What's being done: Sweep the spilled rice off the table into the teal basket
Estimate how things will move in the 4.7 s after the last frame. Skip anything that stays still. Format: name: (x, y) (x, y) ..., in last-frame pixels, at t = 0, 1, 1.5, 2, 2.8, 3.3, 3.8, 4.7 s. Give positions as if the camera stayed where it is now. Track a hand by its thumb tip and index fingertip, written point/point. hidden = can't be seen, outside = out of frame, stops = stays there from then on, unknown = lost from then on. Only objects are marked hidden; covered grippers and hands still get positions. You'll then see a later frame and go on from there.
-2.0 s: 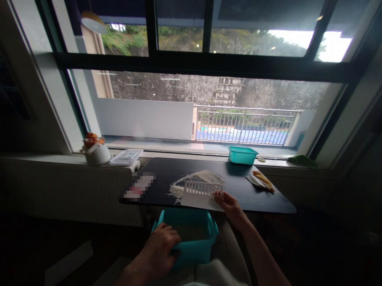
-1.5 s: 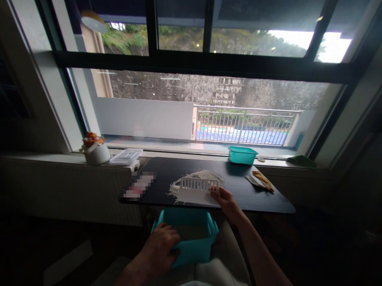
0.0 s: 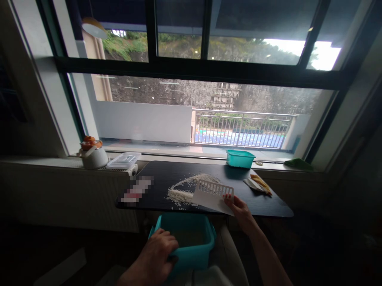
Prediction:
white slotted plastic scraper: (213, 195) (211, 201) (204, 201) (201, 194) (195, 193) (192, 194) (192, 197) (202, 195)
right hand: (225, 199)/(223, 195) (224, 203)/(222, 200) (218, 202)/(215, 200) (213, 196)/(210, 194) (207, 194)/(204, 193) (203, 194)/(200, 193) (204, 196)/(201, 195) (215, 197)/(212, 194)

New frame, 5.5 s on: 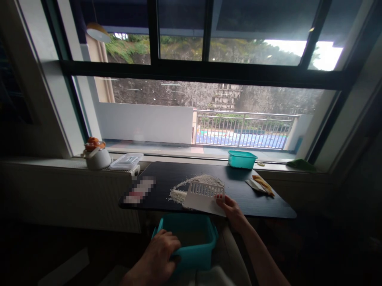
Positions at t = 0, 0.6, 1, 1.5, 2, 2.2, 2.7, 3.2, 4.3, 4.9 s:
white slotted plastic scraper: (205, 197) (203, 197) (199, 202) (203, 194) (202, 197) (204, 195) (205, 194) (200, 192) (197, 194) (200, 195)
right hand: (217, 199)/(215, 197) (216, 198)/(213, 197) (213, 202)/(210, 201) (214, 195)/(211, 194) (214, 197)/(211, 196) (216, 196)/(213, 195) (215, 195)/(212, 193) (210, 193)/(208, 191) (210, 195)/(207, 194) (212, 196)/(209, 195)

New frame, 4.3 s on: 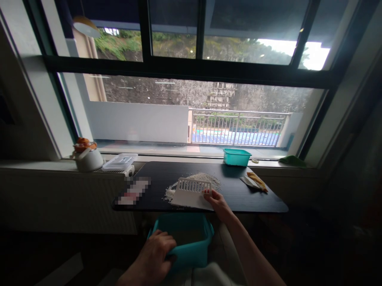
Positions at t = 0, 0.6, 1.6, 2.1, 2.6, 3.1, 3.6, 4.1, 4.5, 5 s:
white slotted plastic scraper: (193, 193) (195, 194) (209, 196) (204, 196) (201, 195) (198, 195) (198, 194) (196, 195) (194, 192) (192, 192)
right hand: (205, 193)/(203, 192) (207, 194)/(205, 194) (221, 198)/(218, 195) (216, 197)/(214, 195) (213, 196)/(211, 194) (210, 195)/(207, 194) (209, 194)/(207, 193) (207, 195)/(205, 194) (205, 192)/(203, 191) (204, 192)/(202, 191)

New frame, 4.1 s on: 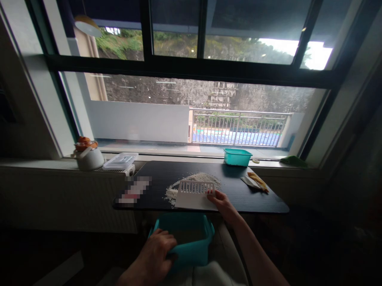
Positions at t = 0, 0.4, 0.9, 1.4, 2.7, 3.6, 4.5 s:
left hand: (173, 256)/(172, 259) (173, 256)/(171, 259) (174, 256)/(172, 259) (174, 256)/(172, 259) (173, 256)/(172, 259) (174, 256)/(172, 259) (179, 251)/(178, 253)

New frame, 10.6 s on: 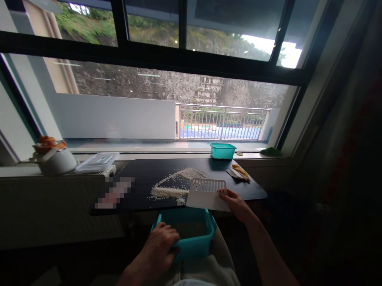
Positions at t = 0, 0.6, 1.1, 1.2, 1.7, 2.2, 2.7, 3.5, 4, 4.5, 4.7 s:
white slotted plastic scraper: (208, 195) (206, 194) (206, 195) (206, 192) (207, 193) (204, 195) (198, 190) (193, 193) (189, 191) stops
right hand: (220, 193)/(218, 191) (219, 194)/(217, 192) (218, 194)/(216, 192) (218, 192)/(216, 191) (218, 193)/(216, 191) (216, 194)/(214, 191) (210, 191)/(208, 188) (205, 192)/(203, 191) (203, 190)/(200, 189) (198, 192)/(197, 190) (198, 193)/(197, 191)

